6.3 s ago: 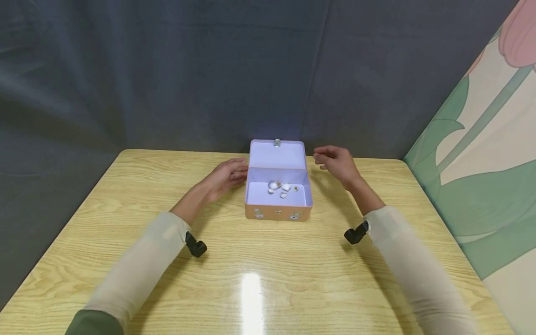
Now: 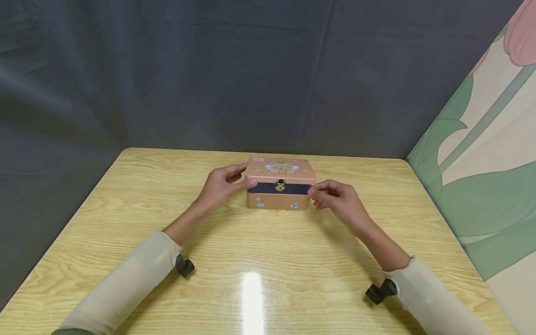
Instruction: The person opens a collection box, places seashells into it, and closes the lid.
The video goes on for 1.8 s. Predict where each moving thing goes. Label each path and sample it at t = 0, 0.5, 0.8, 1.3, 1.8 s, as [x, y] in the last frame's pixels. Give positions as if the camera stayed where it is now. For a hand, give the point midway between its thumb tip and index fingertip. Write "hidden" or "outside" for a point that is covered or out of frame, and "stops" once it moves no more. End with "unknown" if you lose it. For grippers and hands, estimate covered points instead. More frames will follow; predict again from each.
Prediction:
left hand: [257, 172] [258, 172] [258, 176] [258, 182] [259, 184]
right hand: [316, 192] [294, 198] [292, 203] [291, 210] [291, 213]

